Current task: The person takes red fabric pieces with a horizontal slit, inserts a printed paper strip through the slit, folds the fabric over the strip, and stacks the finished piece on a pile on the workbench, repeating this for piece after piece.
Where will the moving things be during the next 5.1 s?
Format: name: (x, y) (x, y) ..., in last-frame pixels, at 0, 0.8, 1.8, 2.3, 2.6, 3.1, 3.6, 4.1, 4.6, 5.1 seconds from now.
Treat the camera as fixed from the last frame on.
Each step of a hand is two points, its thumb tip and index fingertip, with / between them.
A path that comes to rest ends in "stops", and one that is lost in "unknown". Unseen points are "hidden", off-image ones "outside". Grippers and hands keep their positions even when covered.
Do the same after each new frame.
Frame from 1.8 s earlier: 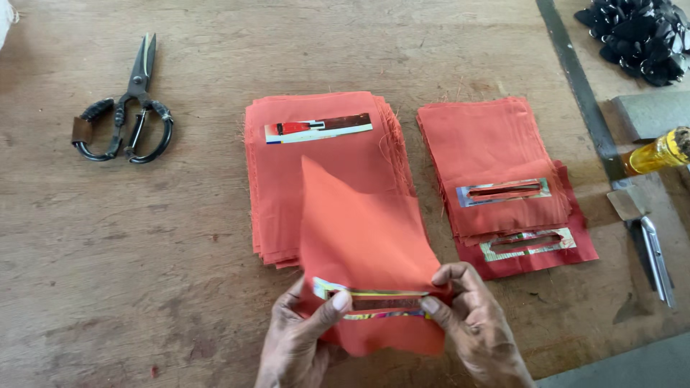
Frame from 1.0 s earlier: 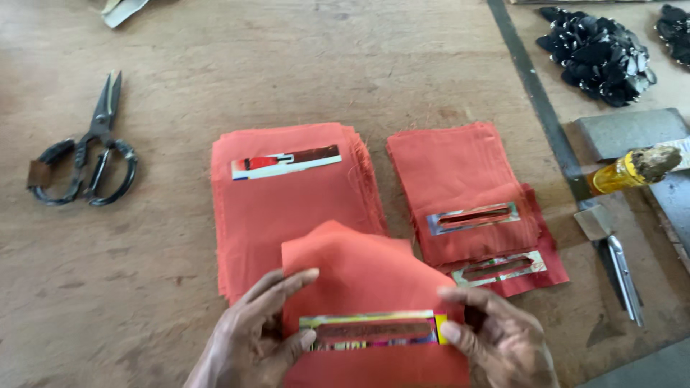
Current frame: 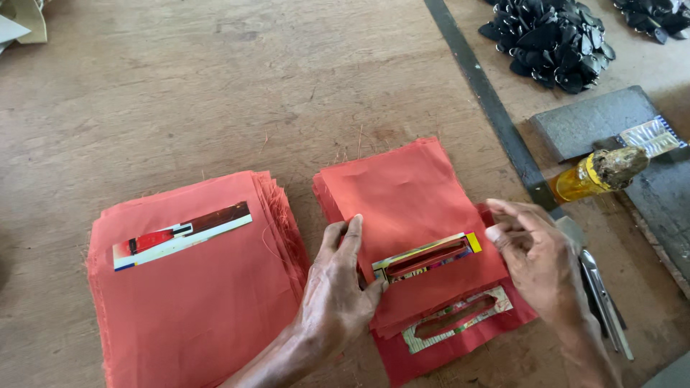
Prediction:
red fabric piece with red, brown and white paper strip: (196, 291) (196, 291) (152, 321) (45, 325) outside outside outside outside outside outside
left hand: (385, 290)/(356, 218) (304, 335)/(286, 315) (291, 333)/(282, 321) (51, 275)/(47, 290) outside outside/(170, 361) outside/(219, 375) outside/(231, 372) outside/(231, 386) outside
right hand: (493, 234)/(495, 205) (408, 323)/(400, 291) (331, 335)/(324, 298) (302, 345)/(284, 312) outside/(242, 361) outside outside/(363, 375) outside outside outside

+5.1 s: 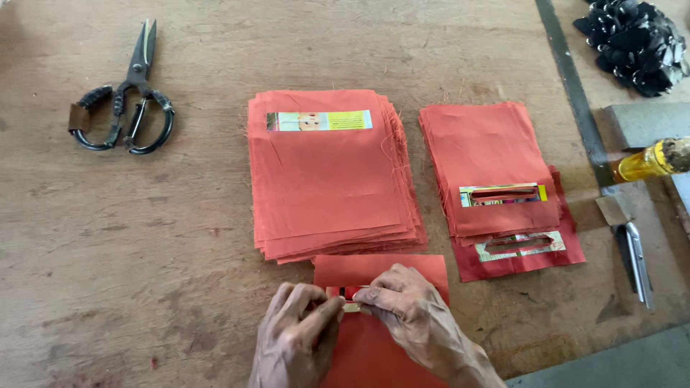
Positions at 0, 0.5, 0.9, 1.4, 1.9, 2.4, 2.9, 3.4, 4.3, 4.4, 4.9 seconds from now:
left hand: (339, 310)/(341, 296) (339, 314)/(338, 301) (336, 314)/(340, 300) (339, 320)/(340, 308) (326, 332)/(342, 310) (324, 339)/(345, 311) (324, 342)/(344, 316) (339, 305)/(333, 301) (337, 365)/(353, 320) (339, 363)/(354, 318) (351, 351)/(359, 305)
right hand: (370, 306)/(358, 295) (363, 311)/(354, 292) (373, 316)/(354, 295) (374, 316)/(356, 304) (377, 335)/(358, 306) (378, 336)/(355, 307) (376, 338)/(354, 307) (378, 335)/(356, 305) (398, 336)/(375, 303) (399, 334)/(375, 301) (401, 331)/(376, 300)

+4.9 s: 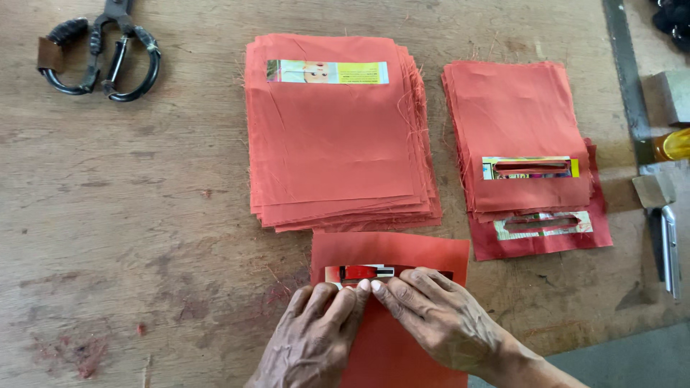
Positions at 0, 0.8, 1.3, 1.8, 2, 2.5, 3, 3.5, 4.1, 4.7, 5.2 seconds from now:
left hand: (349, 329)/(360, 283) (358, 320)/(369, 274) (386, 330)/(389, 282) (385, 327)/(396, 284) (384, 328)/(396, 286) (399, 323)/(407, 278) (386, 321)/(396, 277) (363, 338)/(371, 284) (359, 338)/(363, 297) (356, 338)/(364, 307) (336, 314)/(335, 301)
right hand: (404, 313)/(380, 279) (430, 315)/(409, 274) (434, 308)/(414, 275) (442, 313)/(421, 275) (442, 315)/(422, 276) (445, 316)/(423, 276) (455, 315)/(436, 275) (450, 286)/(454, 273) (420, 284)/(427, 278) (365, 263)/(360, 231) (375, 287)/(362, 241)

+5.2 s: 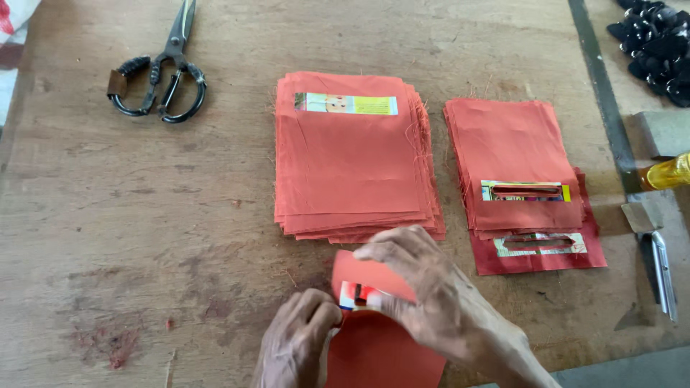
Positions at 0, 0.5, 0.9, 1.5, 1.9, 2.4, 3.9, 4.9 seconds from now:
red fabric piece with red, brown and white paper strip: (386, 334) (381, 296) (382, 260) (403, 252) (390, 272) (395, 283) (409, 295) (405, 287)
left hand: (338, 333)/(337, 319) (329, 337)/(295, 220) (313, 256)/(282, 198) (344, 308)/(338, 281) (346, 346)/(345, 317) (359, 337)/(363, 319) (344, 358)/(361, 329) (361, 362)/(369, 330)
right hand: (375, 301)/(364, 257) (448, 264)/(453, 240) (453, 282)/(456, 264) (383, 306)/(387, 277) (380, 334)/(383, 307) (387, 350)/(383, 319) (399, 372)/(381, 334) (406, 365)/(386, 327)

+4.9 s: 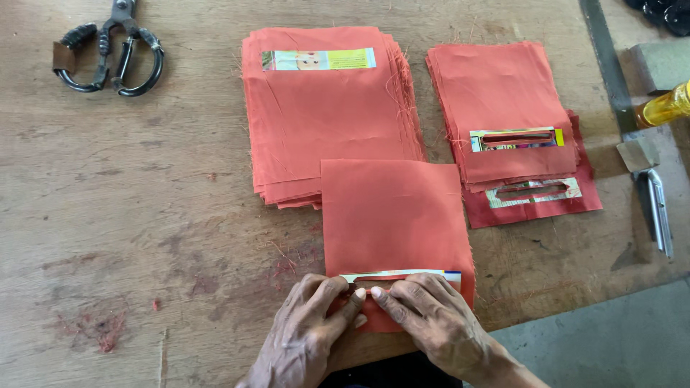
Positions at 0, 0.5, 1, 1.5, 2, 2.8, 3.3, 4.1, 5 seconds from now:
left hand: (356, 323)/(362, 291) (346, 299)/(356, 284) (362, 287)/(347, 284) (353, 289)/(352, 281) (360, 343)/(365, 313) (369, 337)/(383, 291) (374, 348)/(371, 296) (375, 338)/(356, 296) (400, 355)/(406, 300)
right hand: (403, 322)/(379, 287) (402, 319)/(378, 286) (403, 321)/(377, 285) (402, 318)/(377, 286) (408, 320)/(382, 285) (440, 326)/(414, 288) (446, 324)/(417, 289) (420, 302)/(414, 290) (452, 321)/(427, 298)

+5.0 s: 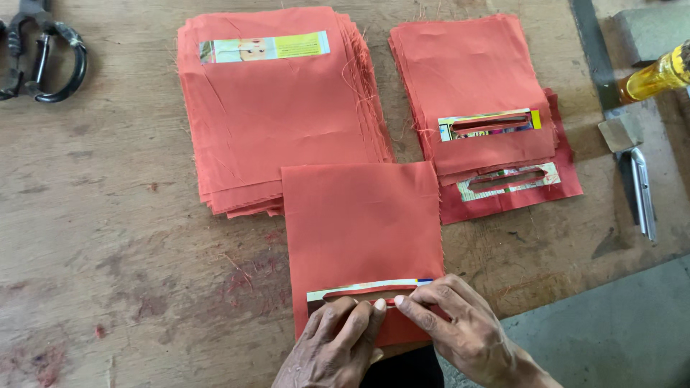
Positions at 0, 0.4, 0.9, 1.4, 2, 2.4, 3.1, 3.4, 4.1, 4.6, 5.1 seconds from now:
red fabric piece with red, brown and white paper strip: (364, 255) (365, 256) (365, 256) (362, 256) (359, 257) (364, 256) (365, 258) (367, 259) (390, 258) (374, 230) (379, 219)
left hand: (377, 355)/(380, 300) (376, 355)/(382, 303) (374, 351)/(380, 302) (371, 354)/(376, 301) (374, 350)/(375, 305) (374, 346)/(375, 305) (327, 323)/(303, 303) (308, 307)/(300, 300) (306, 295)/(284, 269) (293, 263)/(284, 248) (316, 250)/(312, 223)
right hand: (428, 319)/(399, 298) (426, 324)/(401, 300) (423, 330)/(402, 299) (430, 335)/(412, 298) (413, 302)/(418, 294) (395, 313)/(395, 301) (398, 313)/(394, 295) (439, 275)/(459, 255) (458, 253)/(468, 229) (454, 245)/(452, 210) (453, 230)/(457, 200)

